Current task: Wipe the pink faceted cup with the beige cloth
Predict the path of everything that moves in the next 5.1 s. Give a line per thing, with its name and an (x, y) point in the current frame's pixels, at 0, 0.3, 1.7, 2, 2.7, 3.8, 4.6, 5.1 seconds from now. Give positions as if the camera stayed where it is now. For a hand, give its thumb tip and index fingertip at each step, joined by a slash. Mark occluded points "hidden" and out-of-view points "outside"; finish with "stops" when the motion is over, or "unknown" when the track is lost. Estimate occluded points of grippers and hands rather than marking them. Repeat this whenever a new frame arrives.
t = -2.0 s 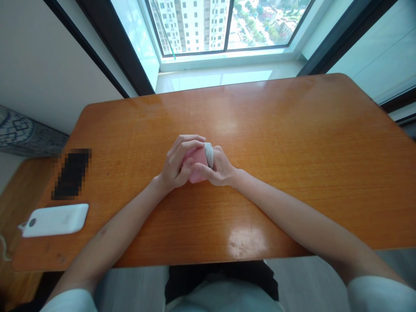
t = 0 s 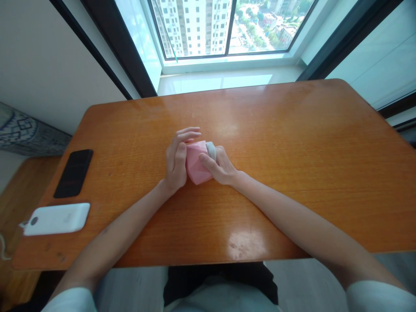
left hand: (182, 144)/(199, 139) (197, 156)/(207, 147) (199, 159)/(205, 148) (190, 139)/(201, 142) (188, 137)/(199, 140) (193, 140)/(202, 142) (186, 140)/(197, 138) (196, 139)/(202, 145)
right hand: (195, 154)/(208, 165) (196, 155)/(203, 164) (194, 159)/(202, 167) (192, 162)/(207, 167) (191, 164)/(207, 168) (190, 163)/(206, 167) (191, 160)/(205, 166) (191, 166)/(208, 168)

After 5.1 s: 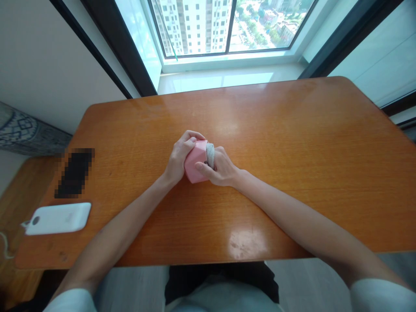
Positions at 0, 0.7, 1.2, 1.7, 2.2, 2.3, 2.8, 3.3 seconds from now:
pink faceted cup: (197, 161) (198, 160) (199, 161) (201, 160) (203, 158) (202, 158) (204, 157) (204, 155)
beige cloth: (211, 154) (211, 152) (212, 153) (213, 150) (214, 143) (214, 146) (215, 144) (217, 141)
left hand: (197, 139)/(203, 144) (192, 136)/(203, 142) (194, 138)/(202, 142) (195, 145)/(203, 142) (205, 162)/(208, 145) (199, 148)/(204, 141) (206, 165)/(206, 144) (211, 169)/(205, 138)
right hand: (192, 165)/(209, 168) (193, 163)/(209, 166) (193, 163)/(209, 166) (201, 157)/(203, 165) (207, 143)/(201, 157) (203, 153)/(204, 162) (204, 145)/(200, 156) (208, 138)/(206, 155)

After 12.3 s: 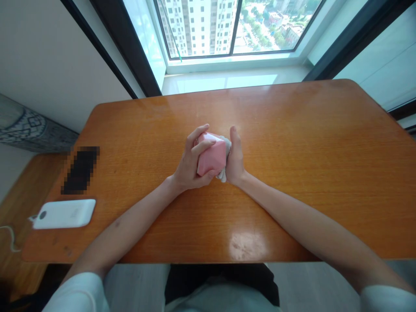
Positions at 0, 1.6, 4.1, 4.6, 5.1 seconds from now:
left hand: (216, 179)/(213, 142) (208, 176)/(207, 141) (199, 181)/(205, 147) (197, 180)/(203, 142) (195, 177)/(203, 139)
right hand: (223, 129)/(198, 146) (216, 152)/(210, 161) (210, 152)/(203, 163) (205, 155)/(204, 163) (204, 166)/(204, 165)

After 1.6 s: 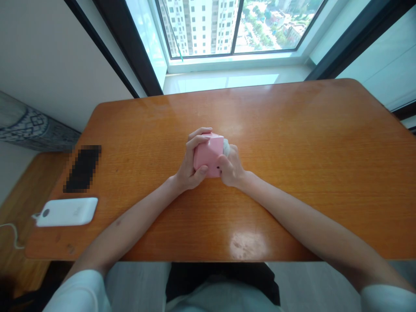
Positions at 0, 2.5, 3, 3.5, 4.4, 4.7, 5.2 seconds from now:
beige cloth: (226, 148) (224, 148) (225, 153) (223, 155) (218, 176) (274, 125) (212, 148)
left hand: (210, 175)/(209, 140) (201, 180)/(207, 146) (199, 179)/(205, 141) (197, 175)/(205, 138) (194, 140)/(212, 135) (193, 137)/(212, 131) (197, 137)/(210, 143)
right hand: (218, 151)/(211, 160) (212, 151)/(204, 162) (207, 154)/(205, 162) (206, 165)/(206, 164) (210, 185)/(217, 174) (252, 131)/(251, 139) (209, 164)/(196, 135)

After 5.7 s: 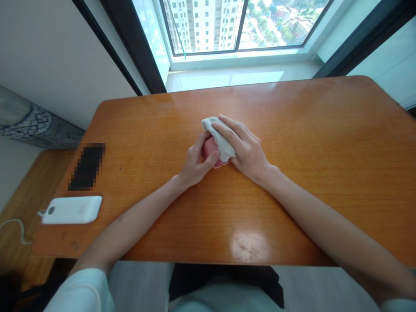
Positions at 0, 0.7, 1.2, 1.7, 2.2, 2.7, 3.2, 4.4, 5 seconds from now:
beige cloth: (220, 139) (222, 145) (223, 144) (232, 131) (221, 140) (219, 144) (220, 142) (218, 142) (229, 133)
left hand: (219, 153)/(216, 133) (221, 158)/(212, 133) (221, 157)/(212, 133) (220, 154)/(210, 129) (218, 154)/(210, 131) (217, 151)/(210, 140) (220, 153)/(209, 132) (220, 153)/(209, 133) (218, 153)/(210, 127)
right hand: (219, 150)/(210, 126) (218, 155)/(212, 130) (217, 153)/(212, 128) (223, 144)/(221, 120) (217, 153)/(219, 122) (212, 159)/(205, 135) (215, 153)/(212, 128) (214, 153)/(208, 131) (221, 145)/(220, 119)

